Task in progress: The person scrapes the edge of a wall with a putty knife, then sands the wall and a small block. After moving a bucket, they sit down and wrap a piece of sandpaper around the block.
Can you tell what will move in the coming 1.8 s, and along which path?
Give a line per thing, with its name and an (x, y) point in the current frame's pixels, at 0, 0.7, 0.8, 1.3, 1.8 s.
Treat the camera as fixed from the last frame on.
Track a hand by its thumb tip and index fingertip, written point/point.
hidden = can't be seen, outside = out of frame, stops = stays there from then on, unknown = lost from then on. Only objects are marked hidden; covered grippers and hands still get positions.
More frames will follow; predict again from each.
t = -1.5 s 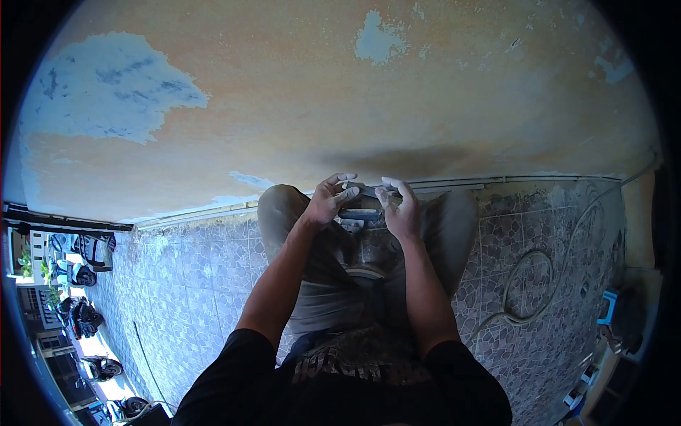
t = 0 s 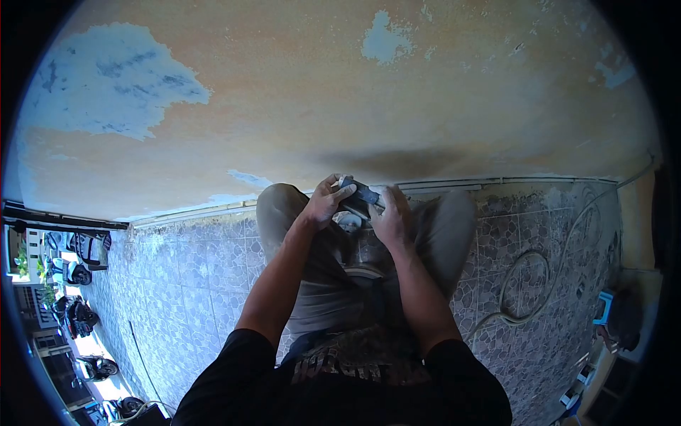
right hand: (371, 205)/(376, 187) (365, 197)/(379, 178) (366, 197)/(380, 178) (378, 189)/(385, 185) (378, 190)/(386, 181)

